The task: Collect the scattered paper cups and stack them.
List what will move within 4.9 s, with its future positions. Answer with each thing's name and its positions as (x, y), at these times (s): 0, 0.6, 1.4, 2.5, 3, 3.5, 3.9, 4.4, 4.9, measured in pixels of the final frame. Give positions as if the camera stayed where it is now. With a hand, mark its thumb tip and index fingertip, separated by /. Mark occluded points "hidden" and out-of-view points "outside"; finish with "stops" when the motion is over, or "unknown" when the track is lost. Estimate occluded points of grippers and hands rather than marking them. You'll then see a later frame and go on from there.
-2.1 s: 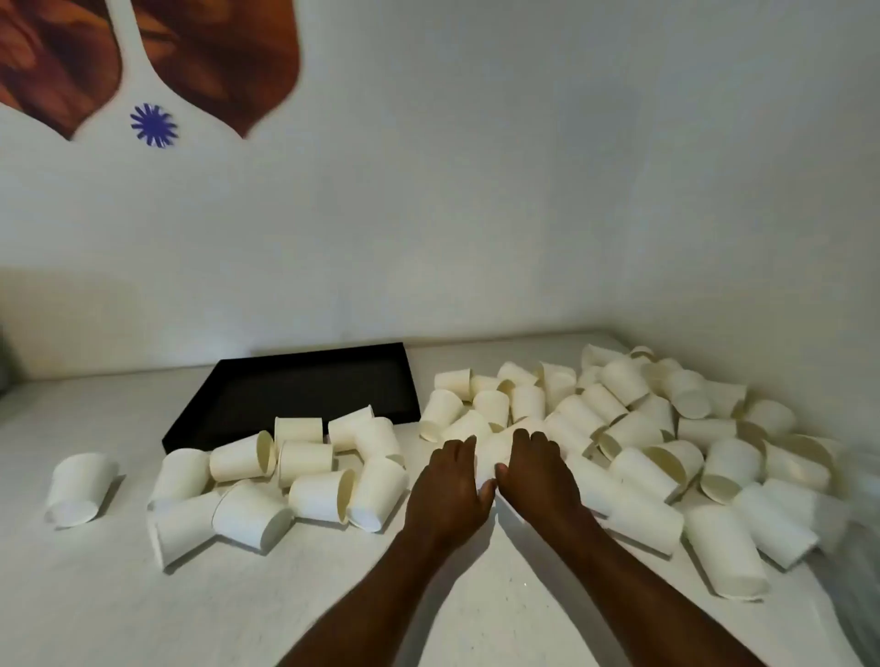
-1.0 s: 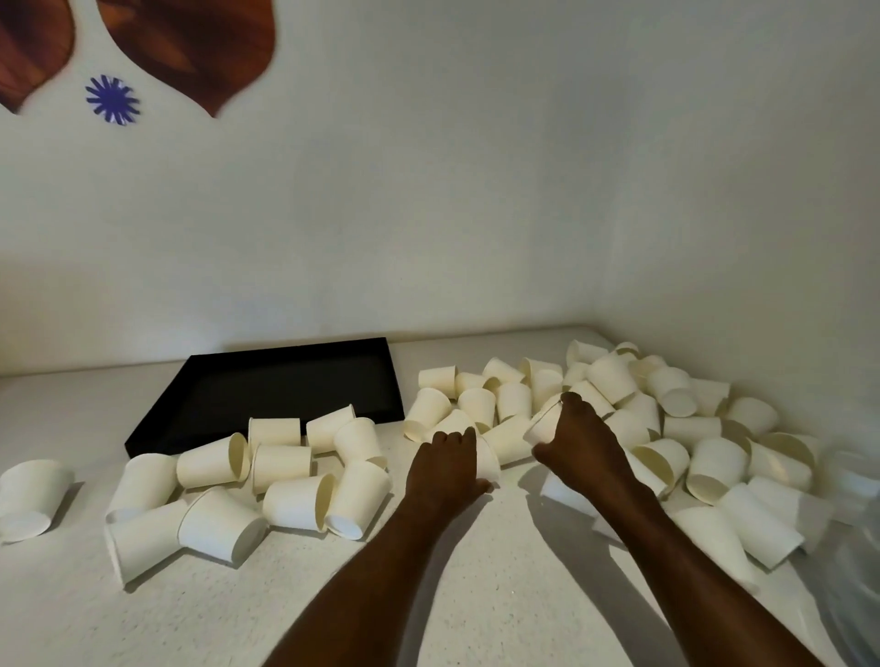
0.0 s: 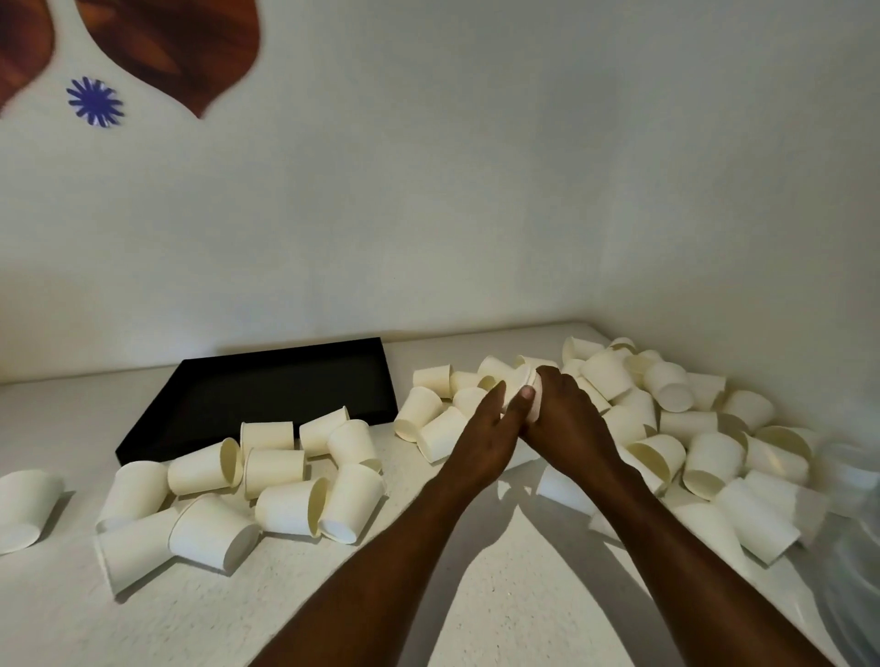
white paper cup stack: (531, 395) (570, 393) (548, 382) (536, 389) (538, 379) (544, 382) (515, 383) (526, 360) (535, 368)
white paper cup: (512, 438) (520, 434) (536, 367) hidden hidden hidden hidden hidden hidden
white paper cup: (443, 433) (443, 433) (443, 433) (496, 349) hidden hidden hidden hidden hidden
white paper cup: (417, 413) (417, 413) (417, 413) (417, 413) (417, 413) (433, 402) (440, 343) hidden hidden
left hand: (527, 386)/(521, 378) (526, 453)/(507, 409) (538, 361)/(538, 390) (510, 347)/(486, 348) (502, 361)/(486, 360) (441, 423)/(414, 392) (463, 350)/(422, 338) (507, 349)/(514, 347) (491, 409)/(457, 396)
right hand: (507, 406)/(535, 375) (561, 415)/(589, 377) (525, 391)/(553, 373) (525, 410)/(551, 373) (529, 400)/(553, 371) (535, 405)/(561, 372) (506, 406)/(531, 373) (511, 381)/(542, 354) (525, 390)/(555, 360)

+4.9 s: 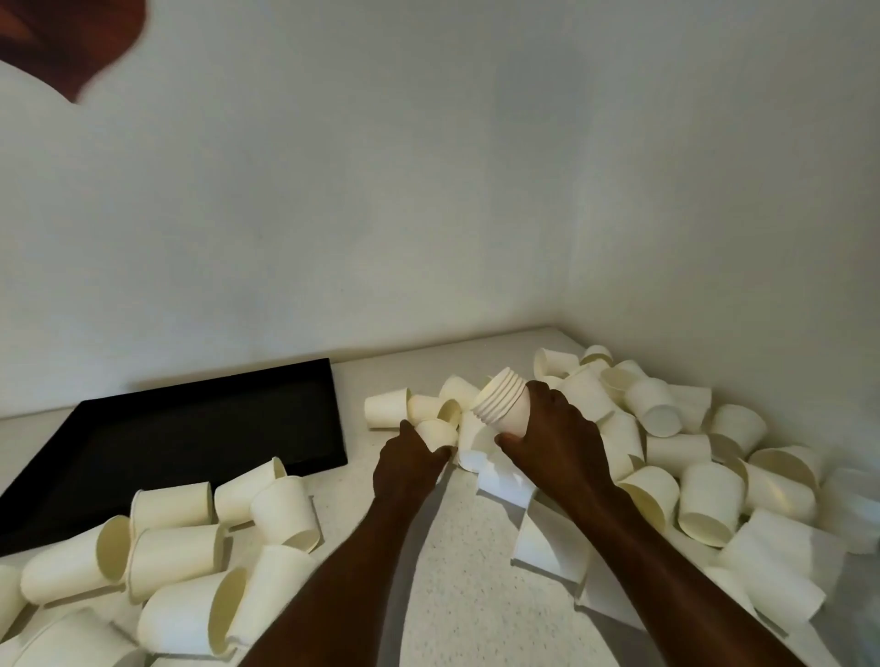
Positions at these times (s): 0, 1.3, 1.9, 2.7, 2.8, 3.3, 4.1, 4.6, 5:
white paper cup stack: (503, 402) (364, 416) (128, 493) (49, 521) (67, 517) (72, 515) (59, 499) (32, 497) (23, 496)
white paper cup: (272, 591) (272, 591) (272, 591) (273, 499) (229, 478) hidden hidden hidden hidden
white paper cup: (285, 512) (285, 512) (285, 512) (285, 512) (285, 512) (264, 484) (224, 433) hidden hidden
white paper cup: (246, 491) (246, 491) (246, 491) (246, 491) (246, 491) (246, 491) (246, 491) (246, 491) (272, 527)
left hand: (456, 447)/(415, 431) (358, 421)/(379, 419) (81, 482)/(134, 466) outside/(16, 512) outside/(35, 507) outside/(41, 517) outside/(25, 505) outside/(35, 497) outside
right hand: (493, 429)/(527, 390) (339, 444)/(370, 404) (191, 446)/(231, 434) (295, 494)/(301, 509) (256, 481)/(269, 499) (217, 496)/(211, 463) (211, 431)/(266, 398) (88, 489)/(136, 452) (294, 519)/(309, 516)

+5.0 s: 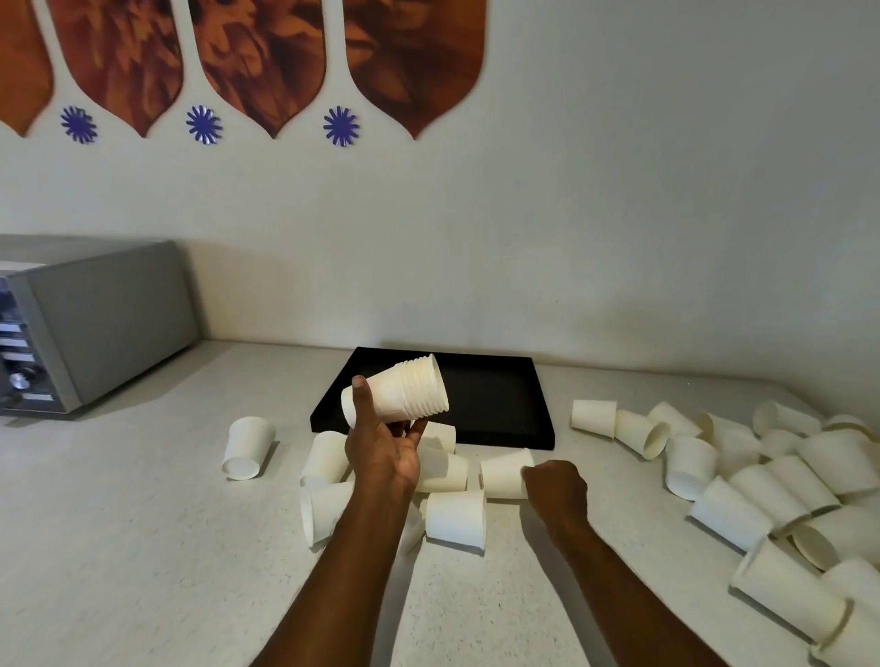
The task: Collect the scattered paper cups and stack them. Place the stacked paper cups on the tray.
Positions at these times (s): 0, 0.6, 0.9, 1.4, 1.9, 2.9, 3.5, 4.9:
white paper cup stack: (396, 392) (414, 391) (384, 391) (375, 401) (341, 390) (318, 378) (299, 358) (342, 380)
white paper cup: (506, 474) (455, 385) hidden hidden hidden hidden hidden hidden
white paper cup: (455, 518) (455, 518) (455, 518) (480, 422) hidden hidden hidden hidden
white paper cup: (393, 518) (393, 518) (393, 518) (393, 518) (393, 518) (362, 370) hidden hidden
left hand: (370, 377)/(375, 396) (391, 375)/(396, 387) (357, 375)/(357, 389) (350, 383)/(347, 396) (311, 369)/(318, 385) (288, 362)/(303, 375) (307, 361)/(305, 344) (339, 393)/(329, 385)
right hand: (526, 474)/(534, 477) (467, 395)/(457, 399) (469, 440)/(489, 468) (501, 425)/(496, 441) (409, 430)/(427, 404) (354, 365)/(373, 365) (323, 373)/(326, 352) (357, 402)/(364, 396)

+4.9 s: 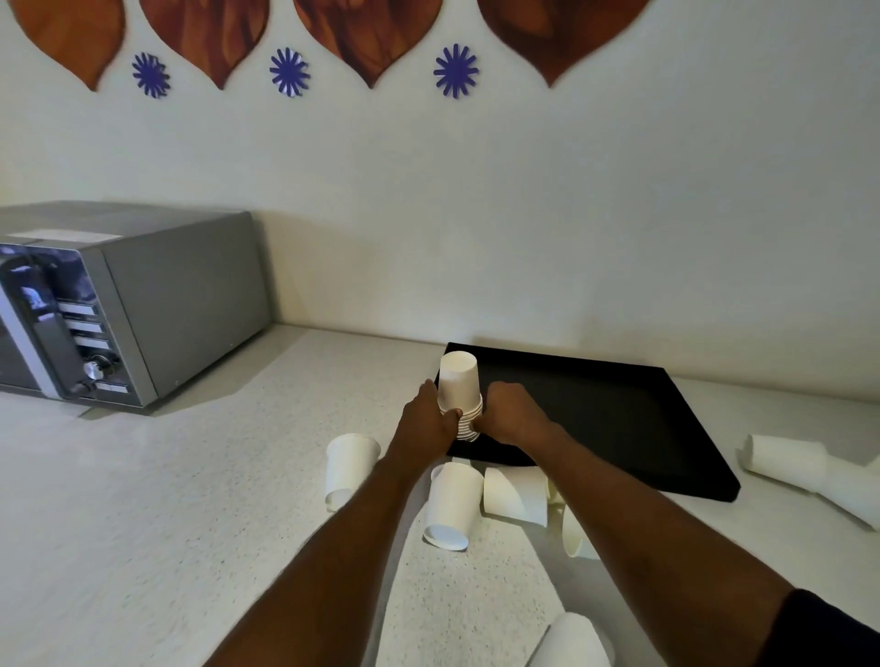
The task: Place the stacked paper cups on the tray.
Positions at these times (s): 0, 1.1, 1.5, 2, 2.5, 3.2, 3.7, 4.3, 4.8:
white paper cup stack: (569, 644) outside outside (631, 556) (607, 534) (503, 497) (562, 499) (492, 480) (489, 474)
white paper cup: (577, 534) (577, 534) (577, 534) (577, 534) (577, 534) (583, 531) (581, 427) hidden hidden
left hand: (457, 410)/(441, 397) (502, 598)/(493, 545) (489, 601)/(480, 545) (466, 509)/(481, 522) (495, 465)/(503, 468) (444, 446)/(449, 463) (500, 452)/(499, 453) (439, 444)/(443, 455) (436, 446)/(438, 458)
right hand: (478, 422)/(487, 415) (523, 633)/(499, 561) outside/(488, 588) (544, 504)/(563, 472) (512, 520)/(527, 470) (589, 569)/(609, 508) (581, 440)/(597, 424) (574, 479)/(589, 431) (581, 499)/(600, 457)

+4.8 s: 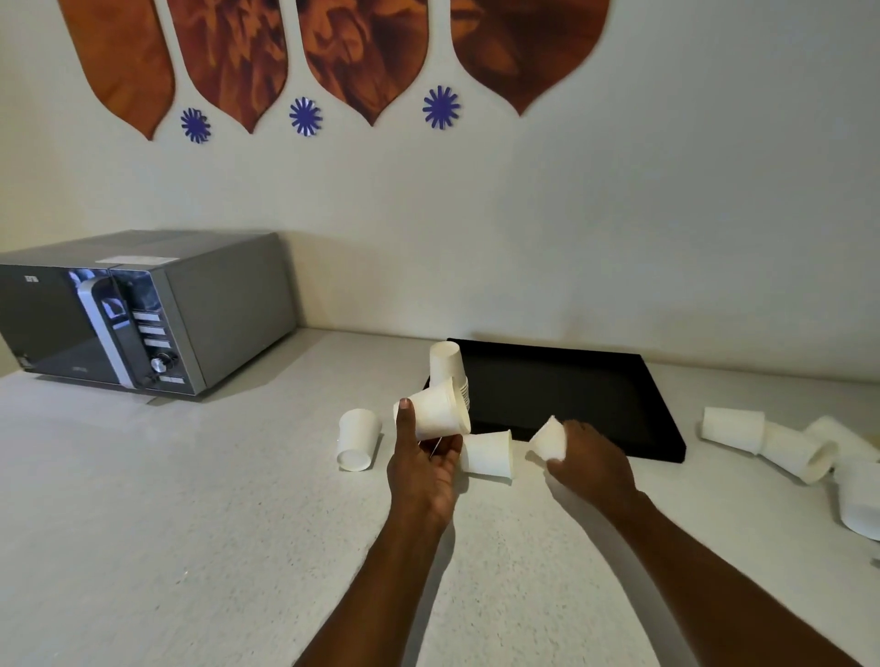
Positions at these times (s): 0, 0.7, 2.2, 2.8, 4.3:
white paper cup stack: (435, 411) (460, 410) (566, 404) (517, 406) (515, 408)
white paper cup: (549, 440) (507, 387) hidden hidden hidden
white paper cup: (357, 439) (357, 439) (367, 433) (475, 369) hidden
white paper cup: (435, 464) (435, 464) (435, 464) (435, 464) (470, 368)
left hand: (413, 407)/(418, 419) (452, 403)/(457, 408) (387, 429)/(341, 425) (480, 359)/(464, 353) (481, 358)/(442, 343)
right hand: (545, 458)/(563, 425) (479, 401)/(485, 387) (539, 432)/(574, 403) (514, 437)/(540, 397) (506, 433)/(534, 399)

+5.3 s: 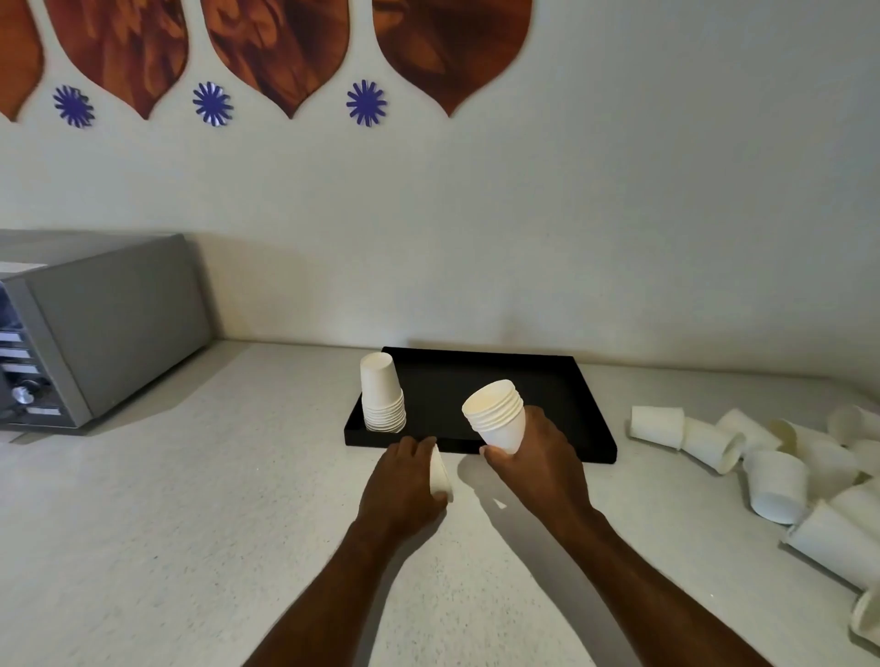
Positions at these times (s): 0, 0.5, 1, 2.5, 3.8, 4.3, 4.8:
white paper cup stack: (496, 415) (485, 430) (539, 418) (729, 500) (767, 513) (794, 510) (785, 515)
white paper cup: (437, 473) (449, 393) hidden hidden hidden hidden hidden
white paper cup: (866, 615) (866, 615) (866, 615) outside (816, 508) hidden hidden
left hand: (454, 492)/(433, 435) (462, 392)/(434, 376) (504, 431)/(504, 439) (726, 484)/(706, 484) (782, 501)/(753, 492) (786, 499)/(766, 494) (777, 503)/(754, 498)
right hand: (483, 444)/(515, 412) (472, 457)/(504, 419) (500, 446)/(537, 420) outside outside/(843, 485) outside outside

